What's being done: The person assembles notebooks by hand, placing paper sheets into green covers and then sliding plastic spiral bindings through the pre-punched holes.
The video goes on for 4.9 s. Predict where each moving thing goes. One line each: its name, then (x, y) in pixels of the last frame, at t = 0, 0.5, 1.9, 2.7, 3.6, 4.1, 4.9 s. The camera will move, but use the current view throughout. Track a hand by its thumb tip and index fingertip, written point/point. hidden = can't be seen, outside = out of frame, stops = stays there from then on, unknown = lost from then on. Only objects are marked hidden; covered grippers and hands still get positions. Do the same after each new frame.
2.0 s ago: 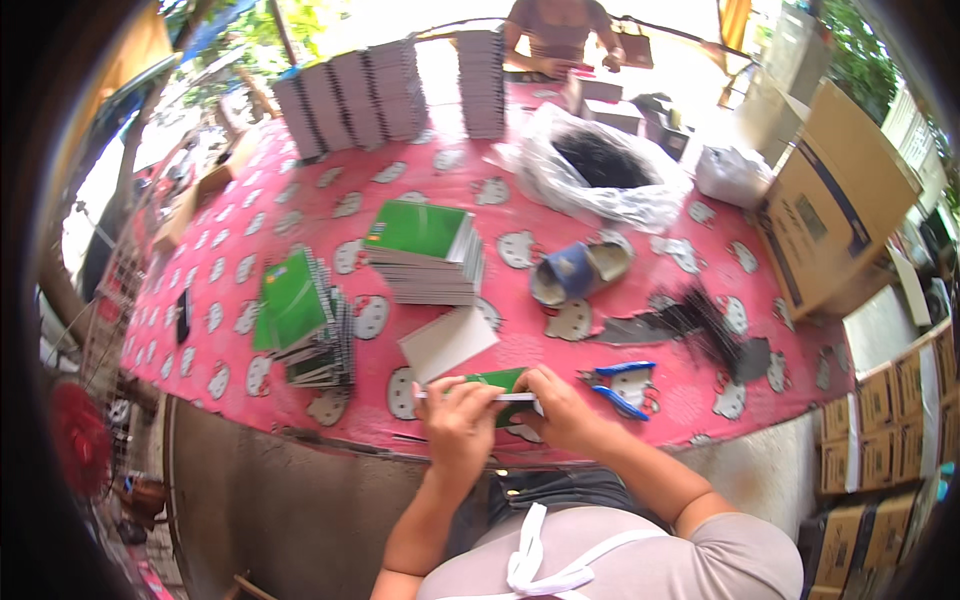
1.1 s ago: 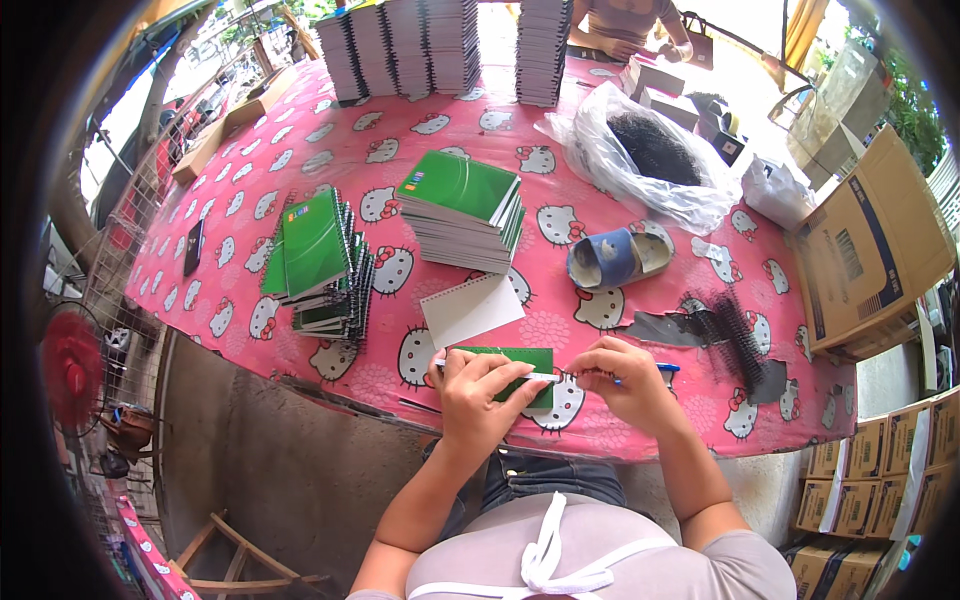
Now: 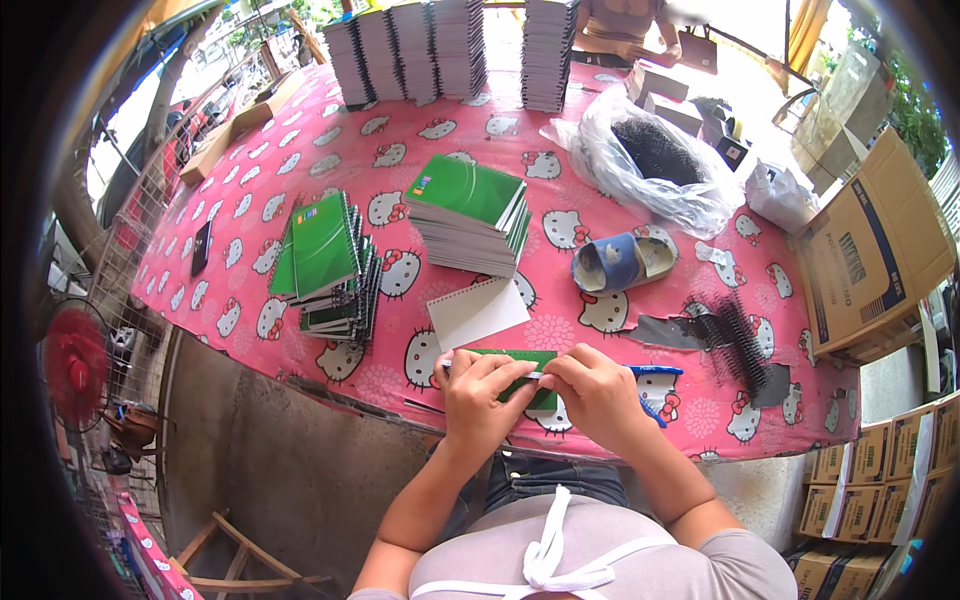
green pocket notebook: (502, 374) (508, 378) (511, 363) (495, 362) (408, 292) (309, 241) (309, 241)
white punched sheet: (477, 312) (477, 312) (477, 312) (477, 312) (477, 312) (477, 312) (513, 355)
black spiral coil: (547, 375) (557, 384) (518, 366) (500, 351) (381, 267) hidden hidden
blue slide sandal: (624, 259) (624, 260) (542, 320) (595, 275) stops
blue-handled cutting pliers: (648, 384) (648, 384) (648, 384) (534, 417) (590, 372) (605, 385) (605, 385)
left hand: (533, 386)/(530, 365) (536, 389)/(528, 359) (479, 369)/(469, 343) (493, 396)/(488, 389) (349, 317)/(334, 328) (265, 321)/(263, 321) (483, 363)/(484, 338)
right hand: (543, 383)/(557, 367) (648, 269)/(647, 236) (560, 328)/(552, 293) (556, 427)/(556, 384) (596, 381)/(599, 355) (530, 396)/(532, 344) (550, 385)/(548, 370)

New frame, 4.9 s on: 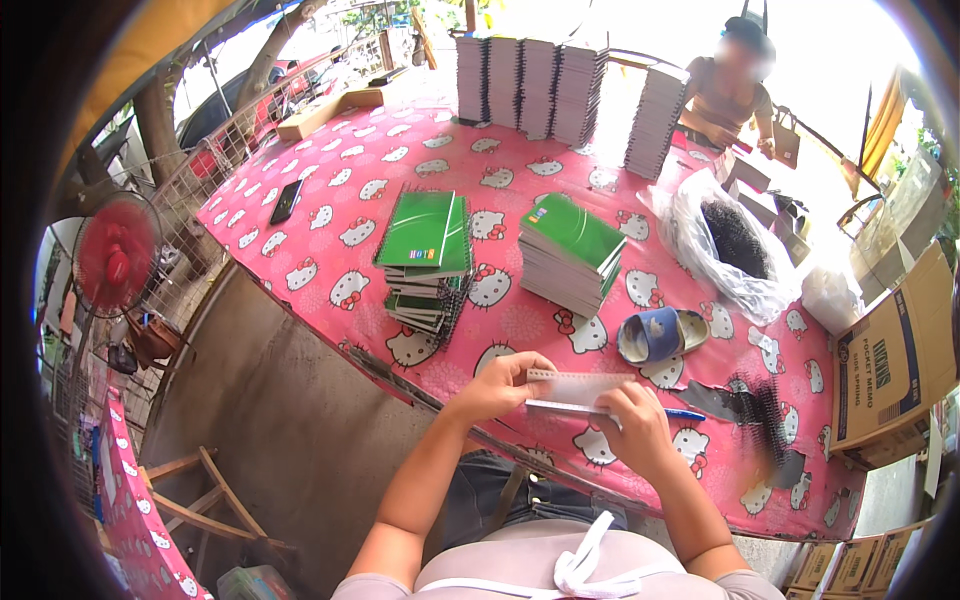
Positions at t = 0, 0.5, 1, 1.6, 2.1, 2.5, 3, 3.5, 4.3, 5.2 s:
green pocket notebook: (571, 405) (575, 398) (564, 407) (576, 404) (565, 407) (565, 408) (560, 409) (573, 415) (557, 408) (523, 384)
black spiral coil: hidden hidden hidden (753, 396) (632, 420) (615, 421) (602, 423) (601, 424) (579, 407) (554, 393)
blue slide sandal: (662, 334) (662, 334) (662, 334) (662, 334) (662, 334) (662, 334) (662, 334) (651, 400) (597, 374) (654, 338)
blue-handled cutting pliers: (679, 415) (679, 415) (679, 415) (679, 415) (679, 415) (679, 415) (679, 415) (679, 415) (679, 415) (656, 431)
left hand: (548, 387)/(551, 366) (554, 426)/(547, 369) (546, 421)/(560, 378) (591, 417)/(586, 404) (596, 425)/(585, 411) (593, 426)/(587, 408) (587, 429)/(584, 409) (593, 433)/(583, 414) (538, 400)/(539, 377) (534, 423)/(539, 415)
right hand: (601, 421)/(605, 406) (595, 399)/(622, 364) (579, 423)/(592, 405) (751, 398)/(760, 389) (633, 422)/(636, 405) (613, 428)/(625, 410) (652, 388)/(656, 366) (666, 407)/(657, 383) (620, 387)/(624, 356) (647, 445)/(664, 416)

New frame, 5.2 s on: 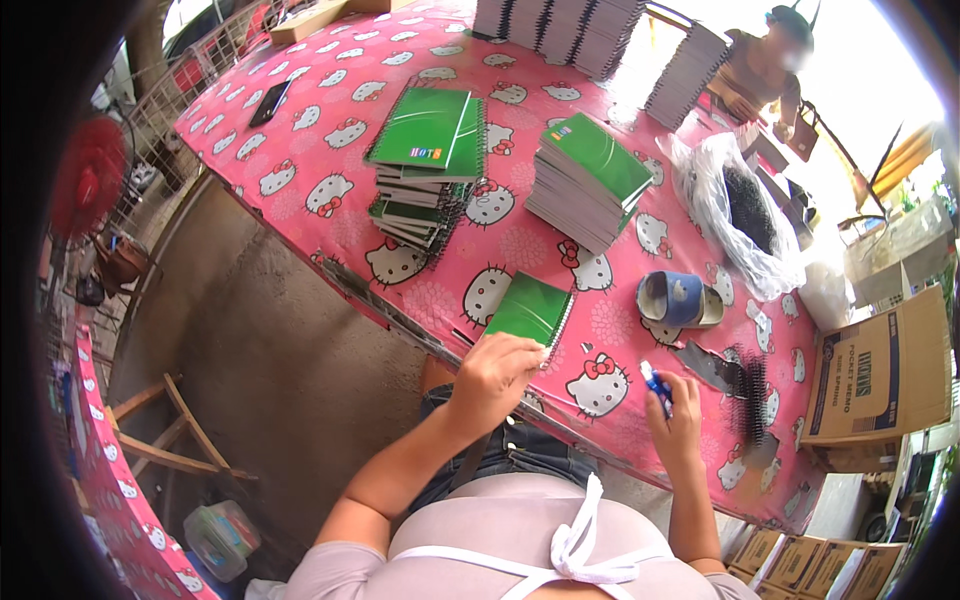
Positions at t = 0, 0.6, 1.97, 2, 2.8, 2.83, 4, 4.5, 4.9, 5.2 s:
green pocket notebook: (530, 316) (547, 332) (460, 138) (456, 138) hidden hidden hidden hidden hidden hidden
blue-handled cutting pliers: (657, 388) (580, 407) hidden hidden (691, 396) stops
thick stack of green spiral-bound notebooks: (426, 151) (426, 151) (448, 150) (444, 149) (431, 138) (432, 138) (716, 496) stops
left hand: (530, 361)/(539, 353) (540, 363)/(551, 352) (413, 104)/(454, 147) (411, 105)/(447, 141) (437, 119)/(459, 128) (420, 121)/(449, 127) (673, 501)/(770, 439) (670, 498)/(755, 445) (669, 504)/(755, 453) (682, 500)/(757, 445)
right hand: (639, 400)/(660, 373) (602, 403)/(577, 405) (513, 114)/(440, 154) (506, 112)/(437, 154) (473, 130)/(476, 142) (461, 132)/(485, 137) (660, 503)/(743, 527) (641, 522)/(735, 533) (652, 517)/(737, 539) (665, 517)/(733, 530)

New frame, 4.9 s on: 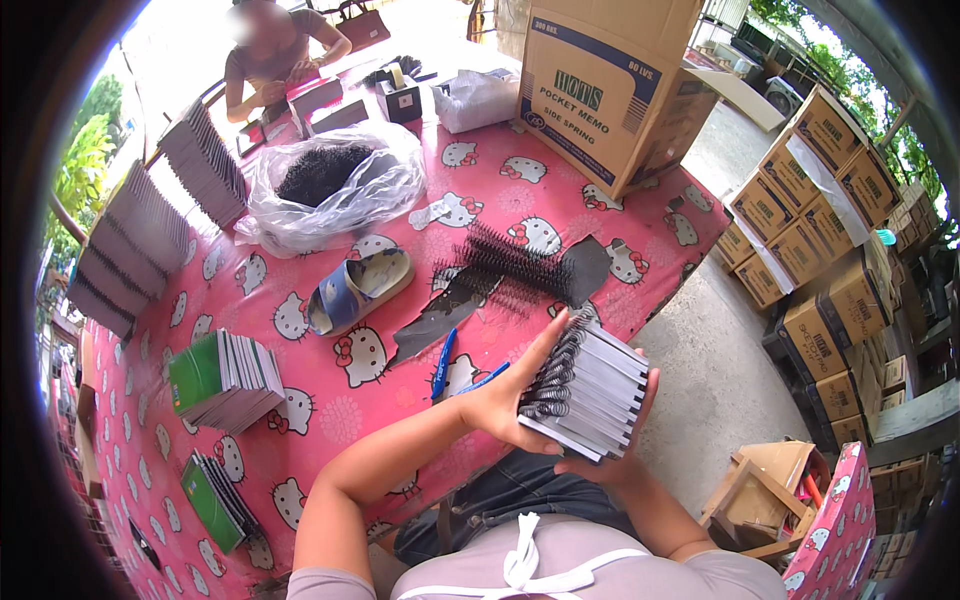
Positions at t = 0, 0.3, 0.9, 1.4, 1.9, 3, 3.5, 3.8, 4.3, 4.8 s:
thick stack of green spiral-bound notebooks: (586, 390) (582, 384) (576, 380) (566, 388) (563, 393) (309, 482) (295, 492) stops
small stack of green spiral-bound notebooks: (219, 501) (219, 501) (219, 501) (219, 501) (219, 501) (219, 501) (219, 501) (225, 487) (168, 550) (540, 397)
left hand: (552, 450)/(559, 314) (550, 443)/(552, 305) (539, 451)/(549, 298) (527, 456)/(547, 313) (521, 457)/(554, 319) (270, 444)/(280, 446) (171, 461)/(165, 467) (197, 472)/(219, 479) (168, 552)/(155, 530) (537, 468)/(497, 387)
right hand: (554, 477)/(659, 375) (555, 473)/(646, 370) (550, 478)/(649, 371) (523, 460)/(644, 375) (516, 445)/(633, 390) (277, 454)/(312, 439) (199, 492)/(226, 457) (227, 504)/(237, 486) (198, 581)/(180, 496) (540, 472)/(582, 364)

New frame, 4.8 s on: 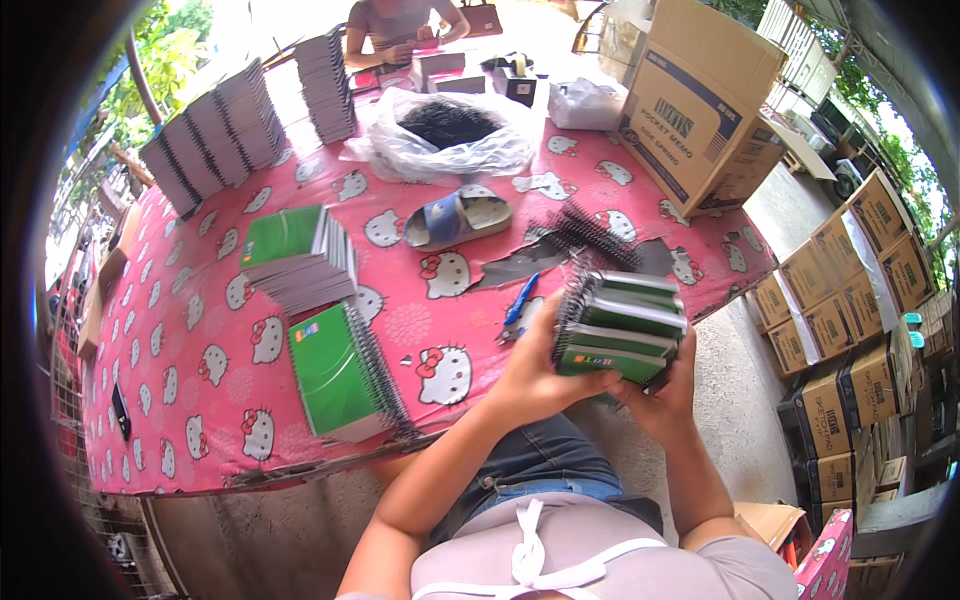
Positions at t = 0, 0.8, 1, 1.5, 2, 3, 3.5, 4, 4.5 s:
thick stack of green spiral-bound notebooks: (345, 372) (345, 372) (345, 372) (345, 372) (345, 372) (345, 372) (345, 372) (345, 372) (340, 409)
small stack of green spiral-bound notebooks: (618, 327) (655, 323) (652, 323) (649, 329) (648, 324) (386, 332) (322, 360) (319, 357) (317, 354)
left hand: (606, 381)/(589, 304) (645, 371)/(649, 276) (641, 371)/(641, 286) (635, 378)/(637, 297) (640, 362)/(638, 286) (377, 309)/(334, 264) (292, 320)/(300, 312) (238, 338)/(261, 336) (236, 374)/(302, 339)
right hand: (607, 387)/(658, 306) (608, 377)/(695, 318) (604, 378)/(689, 319) (631, 387)/(704, 311) (615, 353)/(699, 255) (418, 312)/(419, 249) (327, 327)/(359, 293) (383, 339)/(366, 288) (373, 341)/(360, 289)

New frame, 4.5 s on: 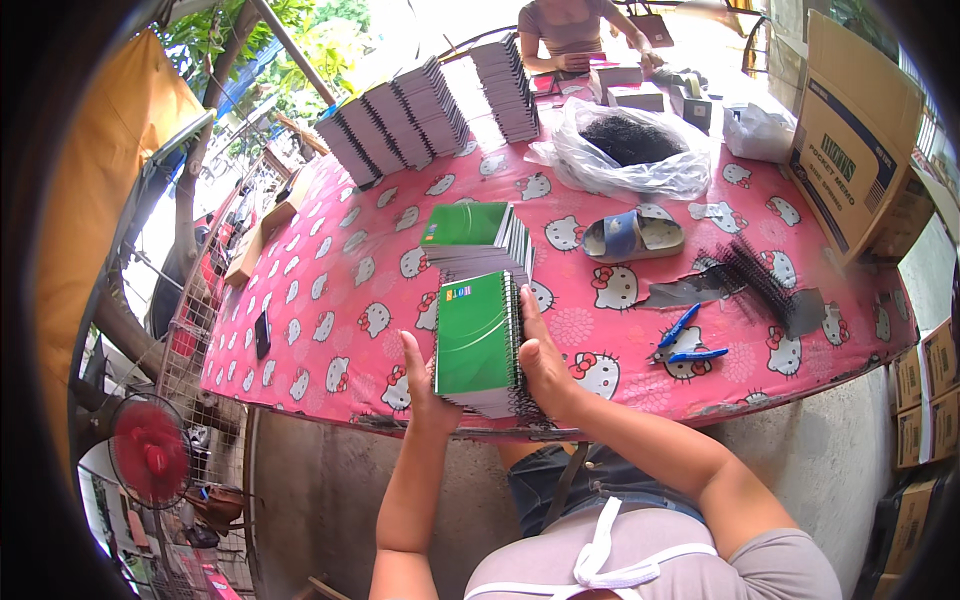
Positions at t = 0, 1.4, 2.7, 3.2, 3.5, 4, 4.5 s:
thick stack of green spiral-bound notebooks: (485, 387) (508, 371) (370, 345) (363, 355) stops
small stack of green spiral-bound notebooks: (480, 337) (462, 335) (337, 326) (329, 332) stops
left hand: (396, 336)/(465, 320) (521, 416)/(485, 361) (389, 390)/(367, 361) (374, 414)/(366, 413) (363, 422)/(353, 421) (365, 420)/(353, 435) (407, 317)/(407, 309)
right hand: (532, 336)/(528, 287) (545, 329)/(528, 351) (444, 399)/(430, 372) (617, 384)/(592, 363) (635, 392)/(622, 370) (638, 391)/(628, 372) (578, 296)/(581, 280)

